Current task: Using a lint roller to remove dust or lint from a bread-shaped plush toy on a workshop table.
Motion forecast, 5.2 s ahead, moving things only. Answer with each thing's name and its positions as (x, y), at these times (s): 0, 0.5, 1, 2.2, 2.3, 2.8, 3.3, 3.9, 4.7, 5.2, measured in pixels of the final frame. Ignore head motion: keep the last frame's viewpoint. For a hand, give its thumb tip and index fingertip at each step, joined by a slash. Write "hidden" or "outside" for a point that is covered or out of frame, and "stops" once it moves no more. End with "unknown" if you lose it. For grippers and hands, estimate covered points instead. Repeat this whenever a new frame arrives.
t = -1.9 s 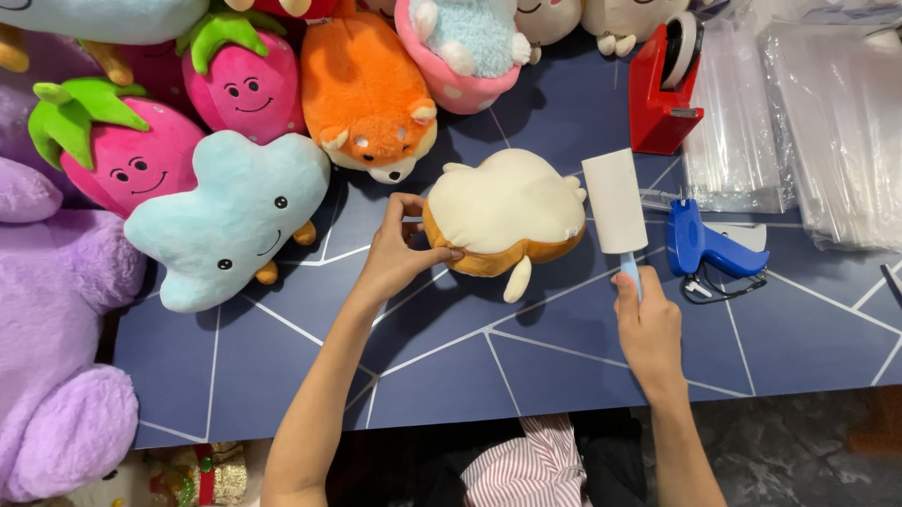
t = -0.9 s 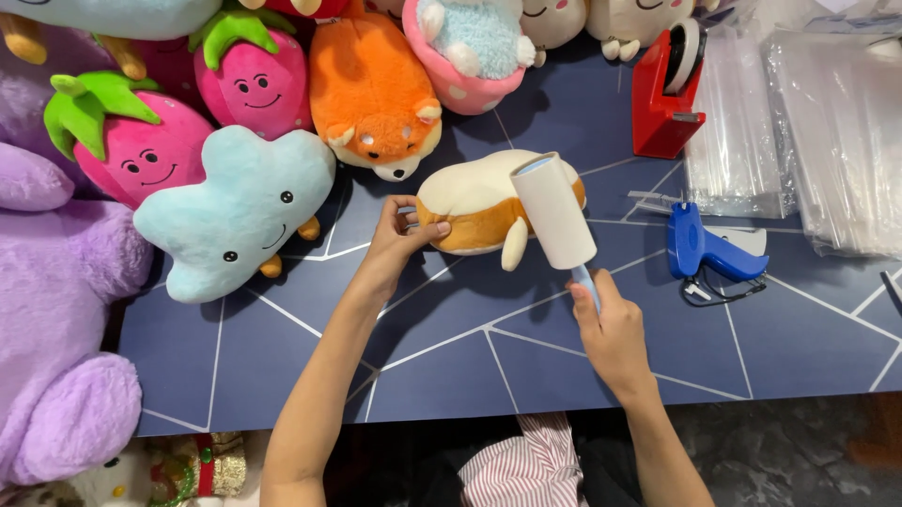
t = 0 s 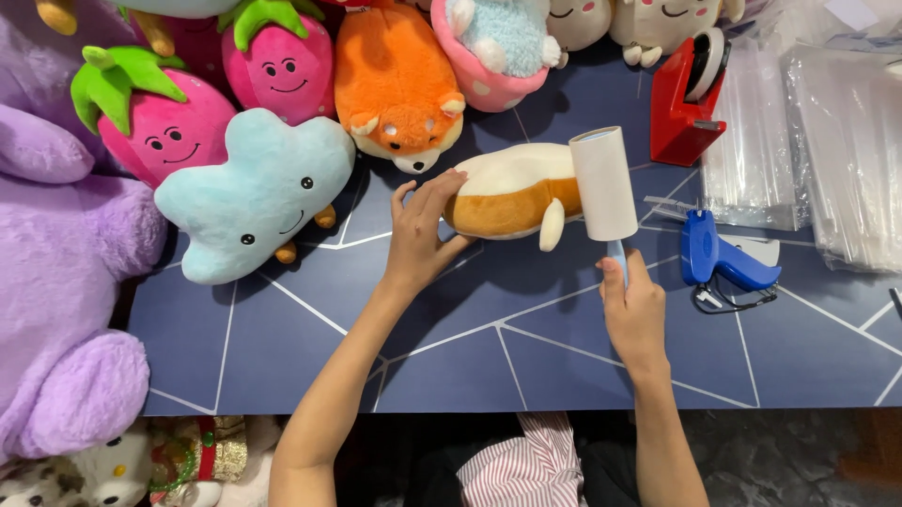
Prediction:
bread-shaped plush toy: (517, 190) (510, 200) (509, 203) (516, 201) (514, 204) (509, 204) (507, 202) (522, 189) (511, 199) (502, 200)
white lint roller with blue handle: (605, 193) (542, 241) (614, 199) (540, 252) (569, 231) (557, 236) (575, 228) (605, 220) (571, 242) (629, 207)
left hand: (486, 230)/(468, 183) (494, 250)/(469, 203) (493, 252)/(470, 201) (499, 250)/(473, 203) (496, 252)/(476, 202) (489, 245)/(474, 204) (495, 245)/(489, 197) (534, 225)/(502, 167) (537, 234)/(492, 178) (511, 241)/(479, 179)
right hand: (611, 255)/(601, 270) (565, 309)/(564, 310) (625, 271)/(611, 283) (571, 320)/(564, 318) (590, 298)/(582, 303) (578, 297)/(572, 300) (593, 297)/(580, 307) (615, 285)/(599, 300) (588, 308)/(579, 313) (634, 273)/(611, 292)

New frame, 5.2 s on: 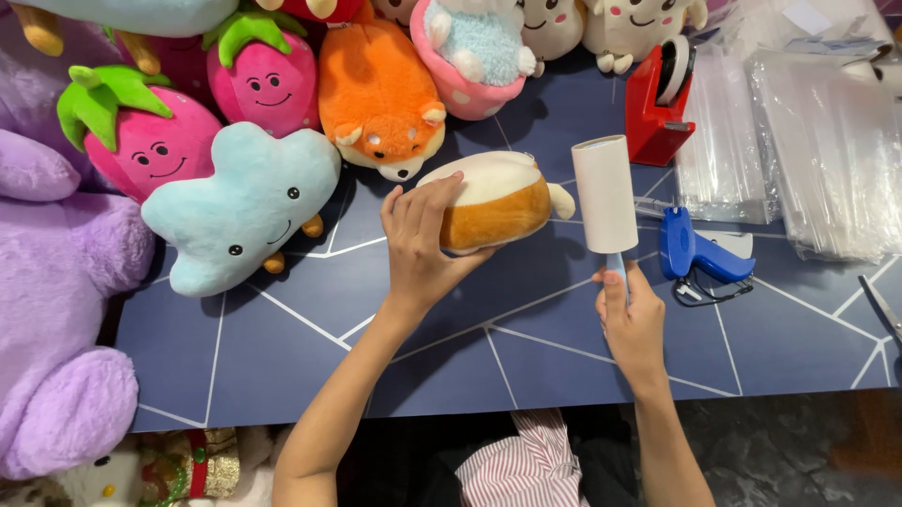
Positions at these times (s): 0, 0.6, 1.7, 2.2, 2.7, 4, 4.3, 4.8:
bread-shaped plush toy: (483, 201) (483, 201) (481, 201) (483, 201) (481, 199) (474, 190) stops
white lint roller with blue handle: (606, 204) (565, 212) (557, 220) (573, 213) (563, 213) (557, 204) (503, 247) (490, 257)
left hand: (495, 241)/(460, 182) (491, 240)/(456, 184) (493, 239)/(456, 184) (494, 239)/(458, 184) (492, 238)/(453, 182) (482, 231)/(445, 179) (478, 227)/(442, 180) (455, 219)/(439, 179)
right hand: (614, 267)/(594, 287) (581, 277)/(564, 293) (574, 285)/(561, 297) (589, 278)/(572, 295) (581, 277)/(562, 295) (574, 267)/(561, 285) (537, 302)/(535, 316) (532, 317)/(534, 331)

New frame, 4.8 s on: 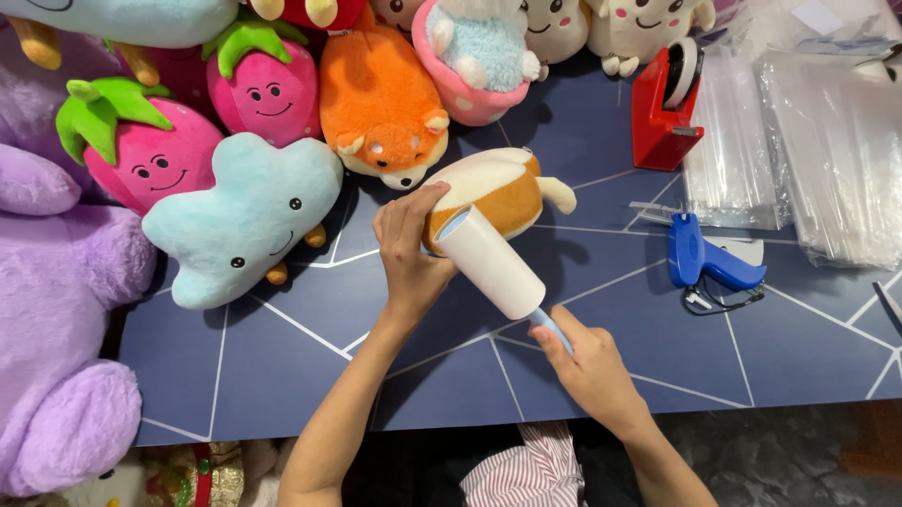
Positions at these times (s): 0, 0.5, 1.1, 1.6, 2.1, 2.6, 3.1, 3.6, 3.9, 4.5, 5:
bread-shaped plush toy: (481, 197) (481, 198) (475, 198) (472, 197) (471, 241) (479, 262) (481, 247) (476, 242) (487, 239) (484, 234) (486, 230)
white lint roller with blue handle: (496, 269) (483, 280) (527, 255) (506, 261) (573, 219) (567, 230) (556, 229) (559, 233) (516, 262) (522, 241) (579, 214)
left hand: (460, 231)/(444, 192) (484, 235)/(448, 189) (484, 239)/(440, 186) (470, 232)/(426, 182) (443, 201)/(420, 193) (433, 196)/(415, 193) (514, 294)/(482, 206) (453, 285)/(476, 196) (482, 296)/(447, 209) (472, 271)/(416, 178) (470, 257)/(417, 188)
right hand: (540, 331)/(542, 344) (529, 336)/(535, 352) (557, 309)/(548, 322) (541, 323)/(528, 332) (594, 282)/(576, 304) (592, 288)/(580, 304) (580, 279)/(580, 310) (586, 285)/(578, 307) (552, 311)/(556, 323) (556, 298)/(564, 304) (593, 279)/(594, 291)

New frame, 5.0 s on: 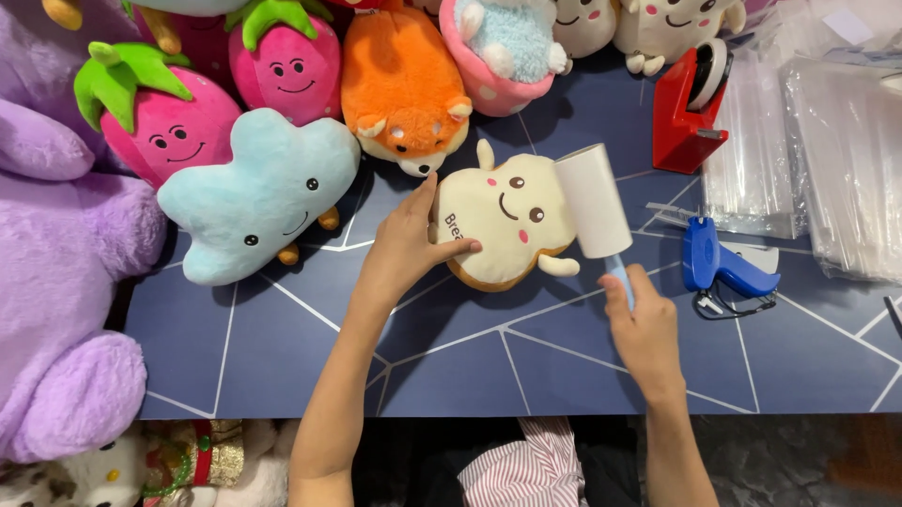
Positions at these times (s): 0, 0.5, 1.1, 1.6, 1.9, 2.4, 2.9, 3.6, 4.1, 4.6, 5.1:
white lint roller with blue handle: (596, 210) (583, 208) (579, 210) (562, 216) (612, 197) (593, 194) (559, 208) (559, 207) (538, 225) (528, 237) (532, 235)
left hand: (486, 248)/(434, 175) (483, 242)/(457, 194) stops
right hand: (608, 276)/(606, 289) (597, 267)/(600, 286) (591, 269)/(595, 289) (580, 274)/(587, 290) (627, 254)/(629, 279) (605, 250)/(615, 268) (582, 267)/(596, 273) (580, 265)/(589, 282) (560, 281)/(570, 300) (558, 288)/(558, 296) (557, 285)/(560, 305)

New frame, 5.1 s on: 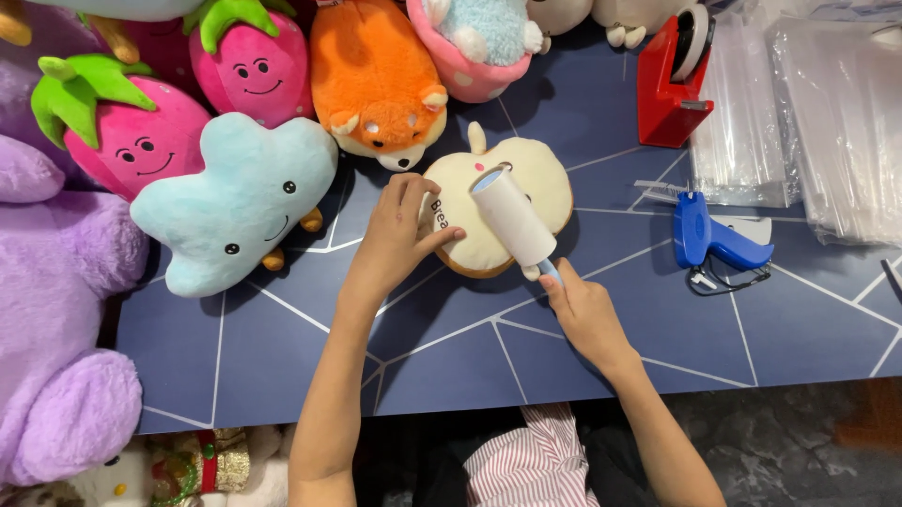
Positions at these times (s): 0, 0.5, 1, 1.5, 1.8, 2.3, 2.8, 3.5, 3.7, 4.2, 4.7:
bread-shaped plush toy: (496, 206) (497, 207) (495, 205) (494, 204) (508, 197) (519, 186) stops
white lint roller with blue handle: (517, 224) (547, 208) (587, 189) (565, 202) (549, 209) (571, 203) (537, 221) (560, 210) (547, 218) (568, 204) (580, 193)
left hand: (464, 234)/(436, 194) (465, 232)/(437, 193) (459, 230)/(434, 194) (472, 268)/(444, 194) (474, 253)/(453, 185) (466, 232)/(460, 180) (461, 235)/(453, 192) (465, 235)/(454, 198) (473, 235)/(454, 196) (470, 234)/(458, 198) (478, 214)/(452, 182)
right hand: (545, 274)/(550, 292) (562, 263)/(564, 281) (591, 248)/(581, 276) (578, 260)/(575, 279) (566, 266)/(572, 286) (582, 262)/(579, 279) (562, 271)/(560, 287) (574, 267)/(584, 285) (565, 273)/(576, 291) (576, 263)/(583, 282) (584, 256)/(591, 265)

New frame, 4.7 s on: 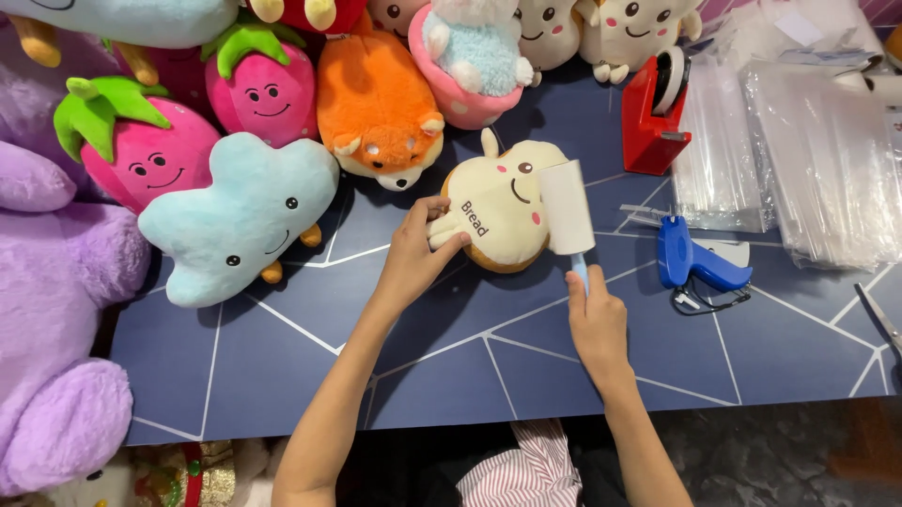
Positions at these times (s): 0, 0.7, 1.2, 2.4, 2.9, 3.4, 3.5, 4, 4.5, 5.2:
bread-shaped plush toy: (509, 204) (504, 201) (502, 195) (512, 209) (514, 210) (519, 212) (523, 211) stops
white lint roller with blue handle: (568, 217) (566, 214) (566, 219) (580, 213) (575, 204) (573, 203) (549, 219) (553, 206) (554, 199) (516, 226)
left hand: (471, 234)/(447, 203) (464, 232)/(449, 203) (475, 237)/(465, 225) (471, 254)/(466, 255) (465, 257)/(471, 256) (468, 261)/(477, 260) (470, 261)/(479, 260) (468, 260)/(480, 260) (466, 260)/(476, 262) (467, 258)/(477, 253)
right hand: (572, 276)/(579, 286) (579, 272)/(580, 287) (578, 277)/(581, 290) (592, 269)/(592, 288) (593, 262)/(598, 281) (591, 261)/(595, 278) (573, 276)/(580, 288) (575, 265)/(581, 279) (580, 257)/(585, 273) (554, 276)/(554, 278)

